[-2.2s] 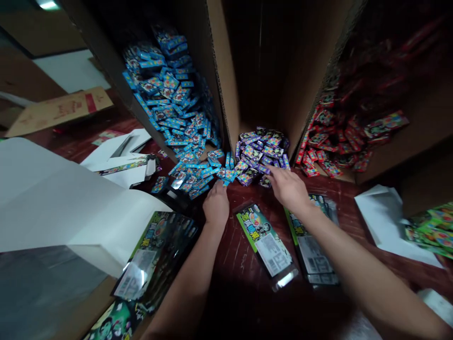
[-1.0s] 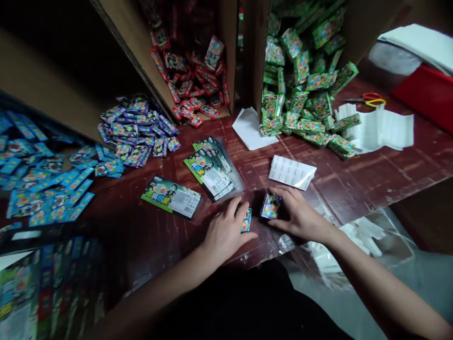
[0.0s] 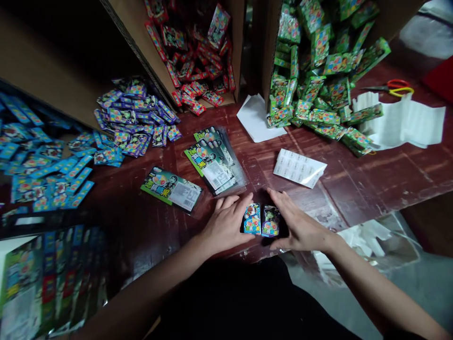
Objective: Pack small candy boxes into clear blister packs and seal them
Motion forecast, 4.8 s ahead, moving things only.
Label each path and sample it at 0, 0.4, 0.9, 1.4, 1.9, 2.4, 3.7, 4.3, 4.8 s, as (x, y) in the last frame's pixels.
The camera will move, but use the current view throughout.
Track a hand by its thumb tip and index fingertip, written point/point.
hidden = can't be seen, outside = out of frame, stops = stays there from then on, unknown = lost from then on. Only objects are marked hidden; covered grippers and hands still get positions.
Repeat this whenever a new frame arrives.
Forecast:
clear printed candy pack: (171, 189) (171, 189) (203, 221) (216, 226) (217, 219) (224, 221) (223, 215) stops
blue candy box: (252, 218) (262, 218) (248, 211) (253, 228) (255, 217) (257, 222) hidden hidden hidden
purple candy box: (270, 221) (278, 220) (263, 214) (268, 227) (270, 221) (267, 222) hidden hidden hidden
red candy box: hidden hidden hidden hidden hidden hidden (188, 89) (232, 139) (288, 204)
green candy box: hidden hidden hidden hidden hidden hidden (294, 120) (310, 196) (318, 212)
left hand: (254, 234)/(254, 194) (229, 237)/(237, 188) (214, 236)/(218, 200) (226, 242)/(238, 211) (231, 237)/(233, 202) (238, 238)/(242, 205) (203, 107)/(195, 97) unknown
right hand: (272, 249)/(271, 194) (271, 235)/(272, 197) (254, 226)/(263, 192) (260, 244)/(254, 206) (261, 235)/(261, 201) (275, 242)/(267, 209) (287, 136)/(285, 110) (296, 221)/(313, 188) (308, 224)/(313, 193)

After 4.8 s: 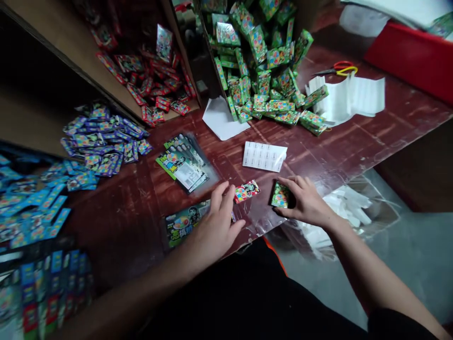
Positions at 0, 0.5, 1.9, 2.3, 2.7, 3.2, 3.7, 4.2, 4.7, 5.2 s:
clear printed candy pack: (190, 222) (190, 222) (205, 213) (204, 210) (208, 209) (223, 204) (221, 215) (220, 215) (219, 215) (231, 209)
red candy box: (246, 192) (256, 190) (234, 201) (234, 201) hidden hidden hidden hidden hidden hidden
green candy box: (281, 195) (271, 195) (247, 200) (246, 201) (239, 198) (230, 169) hidden hidden hidden hidden
left hand: (242, 214)/(239, 184) (257, 202)/(260, 180) (221, 225)/(222, 195) (220, 221)/(222, 192) (225, 223)/(225, 192) (225, 189)/(215, 169) (209, 185)/(213, 185) (211, 185)/(210, 174) (216, 181)/(216, 184) (232, 180)/(232, 182)
right hand: (275, 207)/(274, 178) (267, 213)/(269, 176) (245, 216)/(231, 186) (242, 217)/(230, 189) (248, 214)/(236, 187) (235, 182)/(234, 173) (233, 187)/(239, 179) (234, 187)/(232, 178) (228, 181)/(232, 185) (254, 149)/(251, 146)

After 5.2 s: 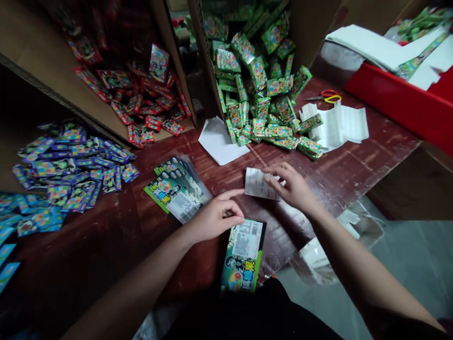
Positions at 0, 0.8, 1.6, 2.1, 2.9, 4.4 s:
clear printed candy pack: (243, 255) (249, 249) (227, 259) (215, 271) (224, 290) (200, 329)
left hand: (243, 220)/(242, 221) (253, 222)/(253, 213) (208, 230)/(198, 216) (206, 261)/(196, 236) (212, 252)/(214, 248) (186, 300)/(189, 282)
right hand: (263, 183)/(259, 178) (272, 207)/(262, 185) (241, 231)/(252, 191) (232, 241)/(252, 197) (233, 248)/(241, 210) (199, 275)/(187, 253)

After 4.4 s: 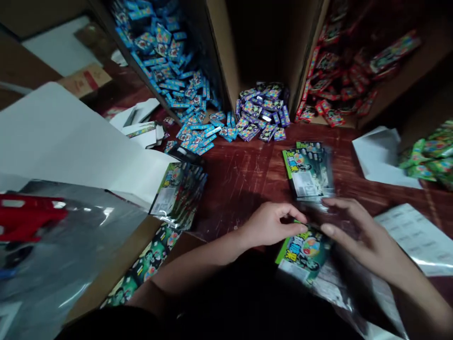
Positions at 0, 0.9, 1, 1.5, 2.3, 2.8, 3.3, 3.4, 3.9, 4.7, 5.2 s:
clear printed candy pack: (304, 255) (213, 202) (164, 186) (170, 192) (166, 179) stops
clear printed candy pack: (303, 175) (303, 175) (303, 175) (299, 186) (314, 202) (305, 209) (277, 194) (268, 191) (266, 174) stops
blue candy box: hidden hidden hidden hidden hidden hidden hidden hidden (222, 132) (328, 228) (337, 249)
purple candy box: hidden hidden hidden hidden hidden hidden hidden hidden hidden (379, 251) (370, 264)
left hand: (308, 230)/(308, 223) (200, 195)/(195, 170) (161, 172)/(158, 156) (183, 162)/(175, 150) (325, 197)/(334, 185) (303, 229)/(313, 209) (278, 187)/(277, 187) (265, 180)/(261, 173) (233, 134)/(216, 128) (325, 240)/(335, 215) (334, 268)/(344, 238)
right hand: (325, 226)/(321, 205) (273, 191)/(271, 184) (272, 189)/(276, 166) (296, 204)/(296, 188) (337, 193)/(345, 172) (335, 211)/(330, 218) (280, 179)/(285, 177) (272, 176)/(276, 177) (238, 137)/(246, 125) (375, 264)/(367, 231) (366, 295)/(382, 258)

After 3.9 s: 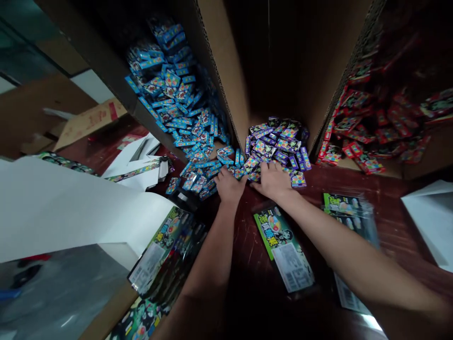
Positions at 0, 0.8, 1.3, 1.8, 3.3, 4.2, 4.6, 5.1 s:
clear printed candy pack: (283, 249) (283, 249) (283, 249) (283, 249) (330, 336) outside outside outside
blue candy box: (234, 174) outside outside outside outside hidden hidden hidden
left hand: (245, 176)/(227, 168) outside outside outside outside/(346, 317) outside/(349, 322) (380, 181)/(387, 168) (411, 176)/(422, 166)
right hand: (252, 184)/(262, 168) outside outside outside outside outside outside outside

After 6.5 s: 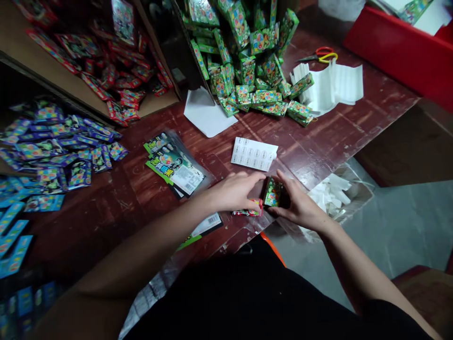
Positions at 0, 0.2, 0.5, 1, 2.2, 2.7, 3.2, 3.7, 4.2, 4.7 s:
clear printed candy pack: (198, 230) (198, 230) (198, 230) (198, 230) (192, 222) (179, 213) (181, 211) (177, 225) (175, 235) (173, 237)
red candy box: (251, 208) (253, 202) (255, 199) (251, 199) hidden hidden hidden hidden hidden hidden
green candy box: (273, 193) (277, 191) (269, 198) (266, 200) (234, 210) (226, 182) (200, 172) (193, 185) (193, 192) hidden
left hand: (262, 205)/(264, 180) (265, 207)/(247, 183) (251, 204)/(257, 177) (253, 215)/(254, 176) (220, 235)/(217, 200) (212, 215)/(202, 184) (206, 199)/(182, 172) (187, 207)/(179, 185) (186, 213)/(174, 196) (173, 209)/(176, 205)
right hand: (273, 207)/(278, 170) (276, 205)/(279, 170) (274, 212)/(263, 179) (260, 217)/(258, 177) (244, 223)/(229, 201) (236, 200)/(228, 177) (208, 181)/(201, 163) (200, 187)/(193, 178) (200, 203)/(189, 192) (198, 205)/(200, 196)

